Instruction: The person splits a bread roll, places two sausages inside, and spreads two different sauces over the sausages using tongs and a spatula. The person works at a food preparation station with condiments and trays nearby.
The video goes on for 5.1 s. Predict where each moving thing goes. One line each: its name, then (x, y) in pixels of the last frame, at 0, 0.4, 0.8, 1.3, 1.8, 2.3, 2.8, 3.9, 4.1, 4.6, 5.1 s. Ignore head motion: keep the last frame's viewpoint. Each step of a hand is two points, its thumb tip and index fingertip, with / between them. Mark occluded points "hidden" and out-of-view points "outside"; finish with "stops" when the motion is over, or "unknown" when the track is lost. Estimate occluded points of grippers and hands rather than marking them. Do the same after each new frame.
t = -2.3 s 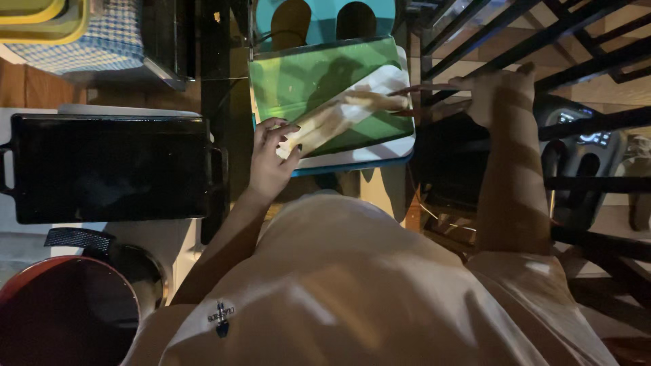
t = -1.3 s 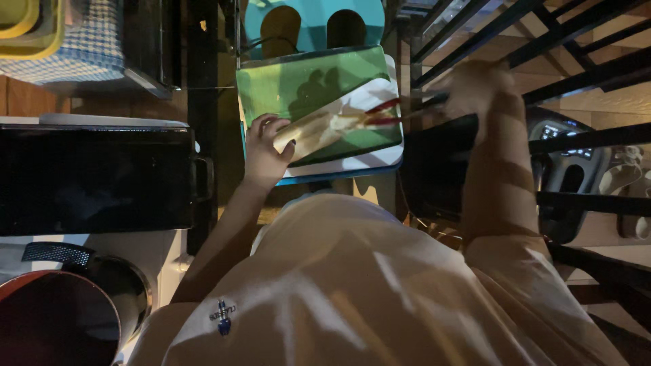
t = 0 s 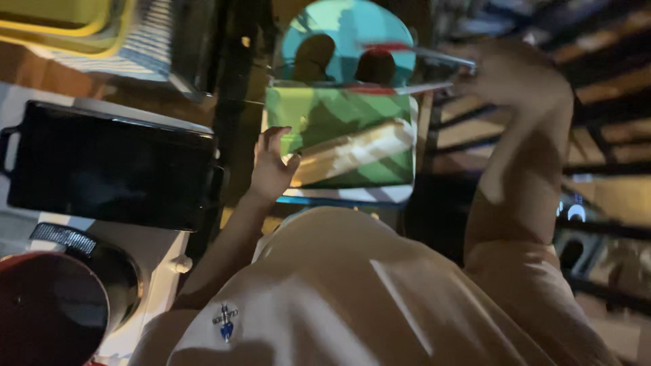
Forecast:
red-tipped metal tongs: (415, 68) outside outside outside (366, 27) (450, 103) (437, 118) (383, 33) (330, 42) (293, 23) outside
long split bread roll: (341, 156) (341, 156) (341, 156) (341, 156) (341, 156) (326, 163) (338, 153) (332, 160) stops
short toasted bread piece: hidden hidden hidden hidden (293, 28) (380, 128) (381, 135) stops
left hand: (298, 157)/(288, 128) (267, 161)/(238, 134) (259, 180)/(227, 155) (260, 179)/(230, 154) (264, 179)/(244, 148) (293, 174)/(283, 144) (311, 171)/(307, 144) (302, 166)/(293, 139) (275, 172)/(260, 149) (252, 187)/(231, 164) (259, 190)/(242, 171)
right hand: (445, 90)/(440, 54) (268, 16)/outside outside outside (405, 38)/(394, 29) (489, 105)/(486, 89) (471, 115)/(457, 97) (410, 52)/(416, 31) (328, 50)/(352, 43) (321, 32)/(322, 14) (392, 25)/(396, 27)

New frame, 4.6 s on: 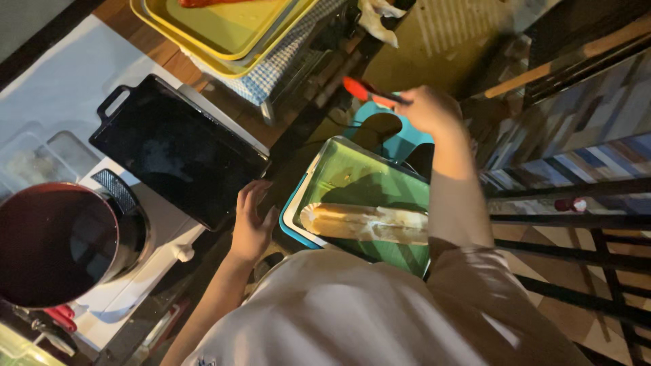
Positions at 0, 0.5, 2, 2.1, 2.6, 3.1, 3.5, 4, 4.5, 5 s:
red-tipped metal tongs: (374, 96) (452, 99) (447, 176) (447, 176) (467, 171) (502, 121) (357, 113) (91, 190) (79, 238) (29, 283)
green leaf-pattern tray: (366, 206) (366, 206) (371, 200) (372, 200) (375, 201) (359, 204) (199, 292) outside outside outside
long split bread roll: (354, 223) (354, 223) (361, 219) (362, 219) (363, 218) (353, 224) (214, 304) outside outside outside
short toasted bread piece: (402, 219) (402, 219) (405, 208) (406, 207) (409, 206) (410, 194) (264, 240) (94, 323) (92, 316) (63, 332)
white fluted paper liner: (364, 224) (364, 224) (371, 219) (371, 218) (372, 219) (366, 219) (232, 287) outside (86, 358) outside
left hand: (276, 211)/(269, 184) (280, 215)/(274, 192) (303, 211)/(308, 202) (302, 205)/(301, 198) (302, 199)/(305, 187) (265, 215)/(267, 200) (90, 355)/(79, 331) outside outside outside
right hand: (394, 111)/(401, 98) (457, 131)/(460, 133) (438, 222)/(447, 216) (438, 220)/(448, 216) (442, 207)/(445, 203) (479, 182)/(478, 175) (374, 171)/(376, 162) (167, 232)/(159, 224) (123, 264)/(124, 250) (70, 303)/(73, 285)

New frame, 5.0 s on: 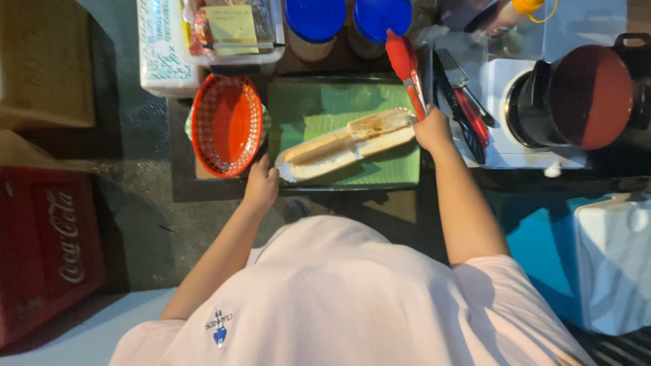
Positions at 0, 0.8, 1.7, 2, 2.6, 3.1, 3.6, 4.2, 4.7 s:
red-tipped metal tongs: (409, 76) (443, 107) (426, 118) (428, 110) (428, 114) stops
green leaf-pattern tray: (344, 134) (354, 115) stops
long split bread roll: (336, 148) (349, 133) (343, 139) (338, 137) stops
short toasted bread piece: (378, 124) (387, 108) (381, 115) (385, 113) (390, 112) (390, 111) (390, 109) (389, 109) (385, 117)
white fluted paper liner: (346, 146) (355, 133) (348, 131) stops
left hand: (275, 165)/(267, 150) (300, 160)/(293, 131) (372, 108)/(370, 104) (373, 108)/(369, 102) (376, 115)/(373, 110) (372, 113)/(372, 106) (370, 111)/(375, 108) (362, 112)/(371, 107) (368, 117)/(372, 113)
right hand: (411, 114)/(419, 105) (461, 139)/(475, 103) (454, 127)/(452, 103) (459, 115)/(456, 92) (458, 118)/(453, 97) stops

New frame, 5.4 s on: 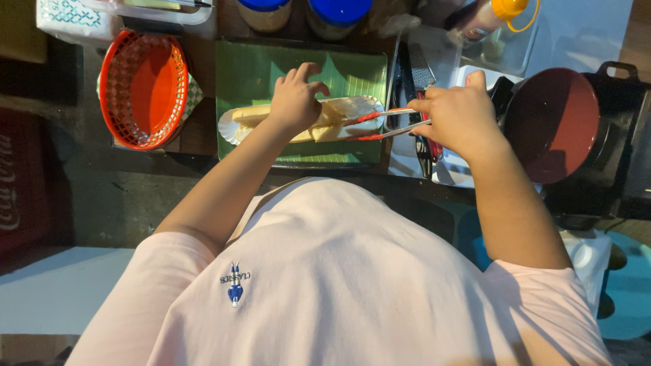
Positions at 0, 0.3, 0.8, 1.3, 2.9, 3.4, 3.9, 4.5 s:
red-tipped metal tongs: (384, 124) (394, 110) (384, 91) (386, 103) (417, 88) (477, 113) outside outside
long split bread roll: (293, 121) (296, 121) (289, 122) (287, 123) (288, 108) stops
left hand: (315, 104)/(326, 96) (308, 104)/(313, 87) (334, 147)/(331, 128) (332, 138)/(332, 127) (250, 34)/(247, 14) (315, 27)/outside (643, 87)/outside outside
right hand: (413, 134)/(414, 107) (421, 124)/(425, 94) (411, 99)/(412, 74) (422, 111)/(420, 87) (439, 118)/(455, 93) (465, 174)/(484, 165) outside outside

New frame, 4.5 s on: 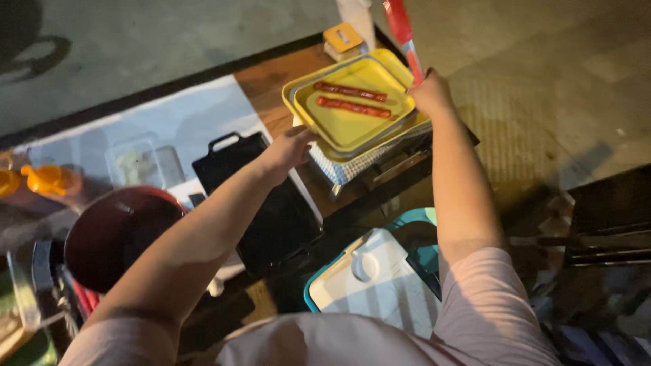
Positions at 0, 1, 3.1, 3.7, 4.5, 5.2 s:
red-tipped metal tongs: (407, 43) (429, 79) hidden outside outside (46, 315)
small yellow tray: (352, 102) (356, 94) (88, 290) outside outside outside
red sausage: (350, 91) (355, 91) (34, 299) outside outside outside
red sausage: (354, 108) (350, 103) (61, 346) outside outside outside
left hand: (315, 133)/(316, 131) (323, 108)/(323, 103) outside/(37, 342) outside outside outside
right hand: (404, 85)/(414, 76) (409, 99)/(419, 82) unknown

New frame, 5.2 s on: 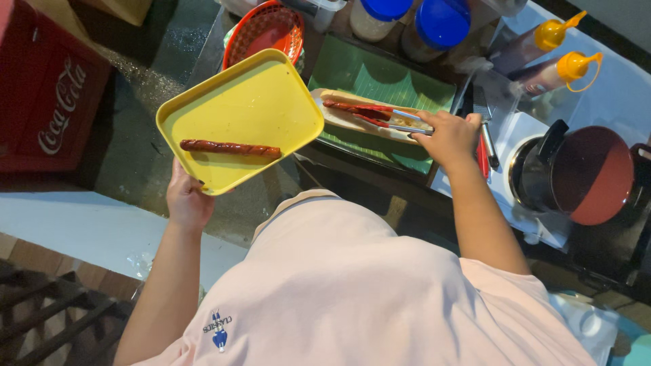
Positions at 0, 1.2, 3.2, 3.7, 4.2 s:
red-tipped metal tongs: (395, 120) (348, 133) (372, 56) (424, 90) (468, 120)
small yellow tray: (240, 121) (314, 108) (352, 98) (357, 97) (280, 97)
red sausage: (356, 109) hidden hidden hidden (376, 109)
red sausage: (231, 148) (302, 129) (361, 90) (363, 86) (413, 115)
left hand: (199, 181)/(193, 137) (272, 152)/(265, 116) (294, 128)/(295, 91) (296, 131)/(301, 92) (235, 140)/(235, 105)
right hand: (413, 137)/(419, 115) (379, 153)/(381, 125) outside (463, 110)/(471, 74) (500, 139)/(508, 113)

